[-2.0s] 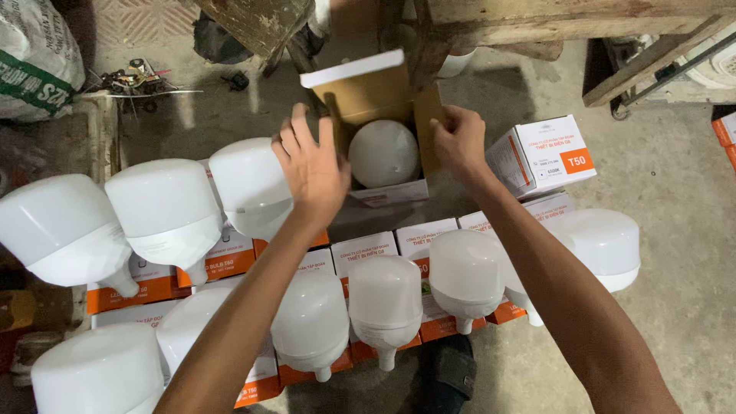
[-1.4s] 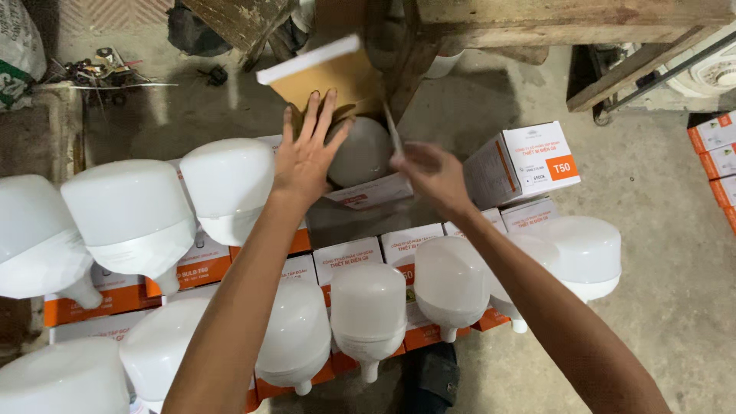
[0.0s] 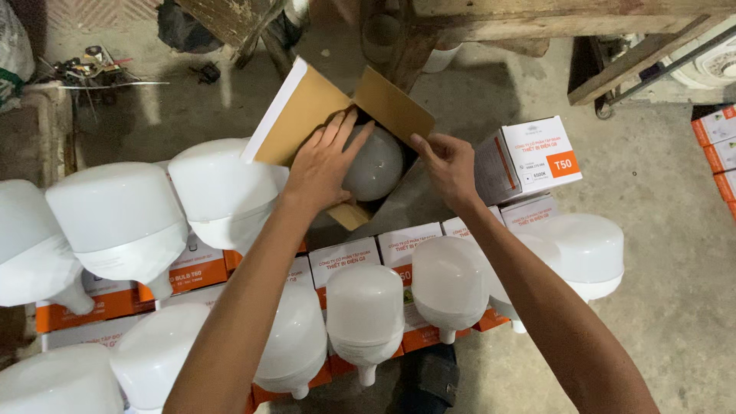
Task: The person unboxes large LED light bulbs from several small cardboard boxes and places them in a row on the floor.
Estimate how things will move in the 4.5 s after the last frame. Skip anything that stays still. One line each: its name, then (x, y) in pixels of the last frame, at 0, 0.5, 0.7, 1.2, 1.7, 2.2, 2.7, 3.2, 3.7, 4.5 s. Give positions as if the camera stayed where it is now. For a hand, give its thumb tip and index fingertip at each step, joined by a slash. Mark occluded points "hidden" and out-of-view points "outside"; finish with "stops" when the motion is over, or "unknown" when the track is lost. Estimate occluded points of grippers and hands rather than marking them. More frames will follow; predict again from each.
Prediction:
white and orange T60 bulb box: (351, 155) (354, 157) (352, 159) (347, 165) (405, 165) (384, 158) (377, 191) (371, 196) (379, 175) (370, 173)
large white LED bulb: (370, 163) (376, 163) (379, 170) (376, 164) (358, 148) (250, 145) (283, 177) (239, 189) (268, 179) (250, 154)
left hand: (348, 196)/(368, 127) (365, 219)/(363, 140) (368, 218)/(366, 142) (371, 217)/(371, 143) (373, 211)/(359, 104) (312, 190)/(201, 83) (322, 221)/(260, 115) (293, 239)/(210, 108) (324, 223)/(237, 117) (311, 194)/(220, 100)
right hand: (415, 139)/(420, 152) (390, 217)/(417, 136) (368, 223)/(413, 134) (371, 226)/(411, 125) (384, 208)/(450, 118) (381, 191)/(429, 139) (402, 157)/(458, 87) (389, 172)/(396, 138) (388, 178)/(378, 147) (347, 208)/(377, 160)

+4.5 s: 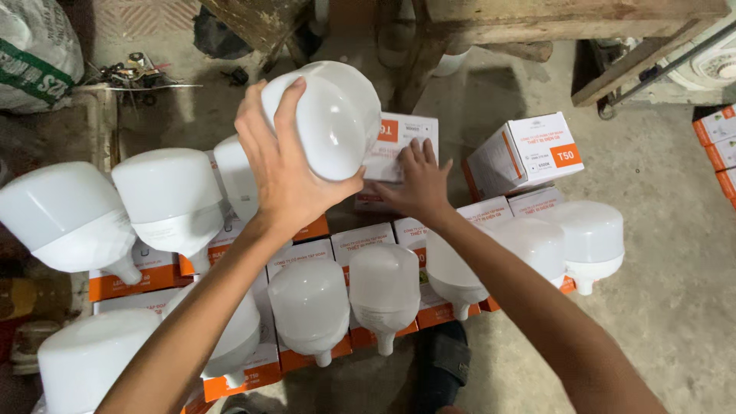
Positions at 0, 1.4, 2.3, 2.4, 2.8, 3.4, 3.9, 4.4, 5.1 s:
white and orange T60 bulb box: (397, 159) (381, 146) (357, 159) (357, 162) (350, 173) (330, 198) stops
large white LED bulb: (324, 120) (267, 78) (250, 88) (249, 89) (251, 91) (338, 130) (347, 154) (328, 160) (327, 160)
left hand: (353, 168)/(295, 83) (359, 155)/(283, 74) (334, 141)/(241, 65) (335, 143)/(241, 66) (332, 140)/(238, 63) (358, 136)/(308, 87) (304, 148)/(281, 127) (290, 164)/(263, 133) (296, 169)/(272, 132)
right hand: (373, 193)/(400, 151) (358, 191)/(367, 146) (341, 219)/(370, 157) (342, 224)/(369, 162) (336, 233)/(362, 172) (369, 174)/(371, 108) (354, 157)/(388, 158) (334, 175)/(369, 121) (337, 170)/(376, 107)

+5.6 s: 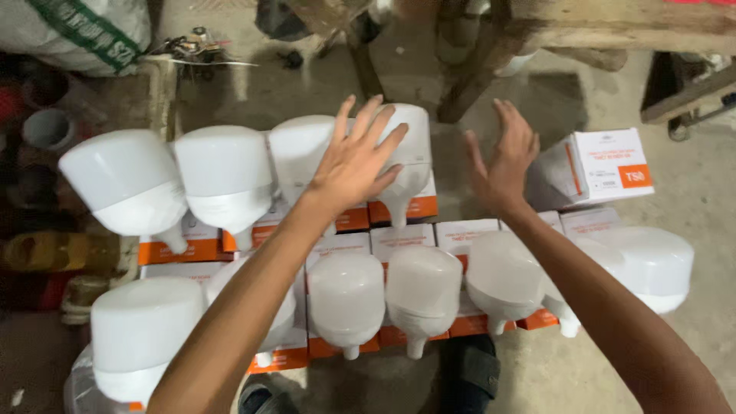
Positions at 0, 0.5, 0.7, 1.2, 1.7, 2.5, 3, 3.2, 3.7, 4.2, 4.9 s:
white and orange T50 bulb box: (592, 168) (535, 153) (556, 157) (522, 158) (493, 143) (494, 148) (514, 147) (512, 144) (500, 139) (499, 150) (479, 154)
medium white LED bulb: hidden hidden hidden hidden hidden hidden hidden hidden (498, 149) (486, 163) (478, 158)
left hand: (398, 168)/(401, 125) (484, 195)/(497, 160) (497, 196)/(510, 163) (478, 202)/(486, 127) (467, 202)/(453, 118) (460, 162)/(453, 153) (494, 148)/(485, 122) (491, 165)/(486, 118) (493, 181)/(498, 166) (451, 176)/(480, 151) (470, 194)/(467, 145)
right hand: (463, 135)/(496, 97) (516, 168)/(596, 136) (530, 176)/(607, 153) (513, 204)/(528, 122) (501, 186)/(532, 125) (517, 147)/(513, 154) (543, 144)/(525, 144) (490, 174)/(529, 140) (531, 144)/(533, 146) (539, 130)/(541, 141) (478, 207)/(535, 134)

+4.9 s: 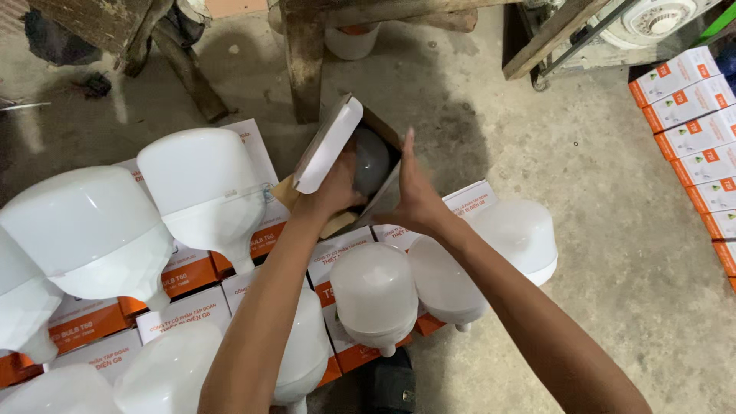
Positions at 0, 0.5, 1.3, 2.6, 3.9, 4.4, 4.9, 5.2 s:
white and orange T50 bulb box: (348, 167) (344, 155) (397, 157) (387, 155) (399, 158) (396, 155) (383, 154) (358, 174)
medium white LED bulb: (366, 162) (364, 151) (296, 130) (330, 122) (330, 153) (324, 147) (285, 131) (240, 108)
left hand: (365, 202)/(350, 150) (368, 194)/(342, 114) (326, 188)/(231, 61) (353, 165)/(275, 57) (335, 218)/(311, 99) (335, 211)/(308, 96) (315, 196)/(238, 77) (283, 168)/(160, 51)
right hand: (372, 218)/(410, 130) (366, 210)/(407, 111) (373, 183)/(429, 132) (377, 178)/(422, 140) (416, 172)/(408, 141) (395, 185)/(407, 150) (358, 165)/(379, 127) (313, 152)/(332, 124)

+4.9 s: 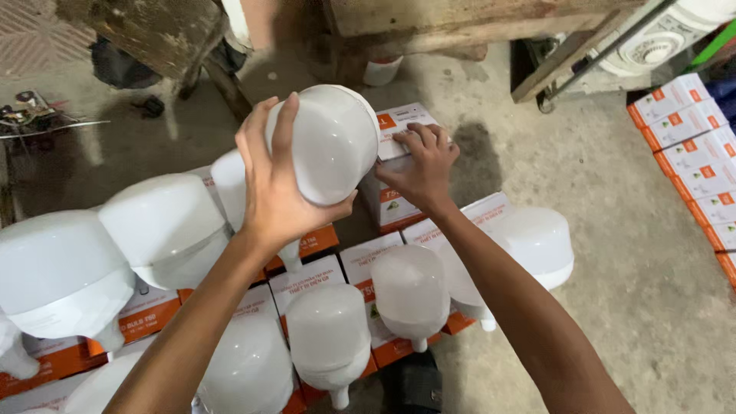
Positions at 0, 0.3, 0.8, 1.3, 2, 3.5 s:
white and orange T50 bulb box: (403, 164) (379, 183) (364, 165) (367, 190) (350, 204) (350, 204)
medium white LED bulb: (325, 144) (290, 124) (286, 126) (303, 118) (358, 145) (340, 174)
left hand: (347, 200)/(294, 100) (322, 175)/(236, 81) (323, 178)/(233, 83) (337, 168)/(250, 73) (322, 141)/(289, 102) (313, 193)/(287, 142)
right hand: (379, 175)/(399, 140) (339, 163)/(355, 138) (341, 191)/(379, 134) (339, 220)/(349, 159) (363, 153)/(379, 145) (336, 197)/(379, 142)

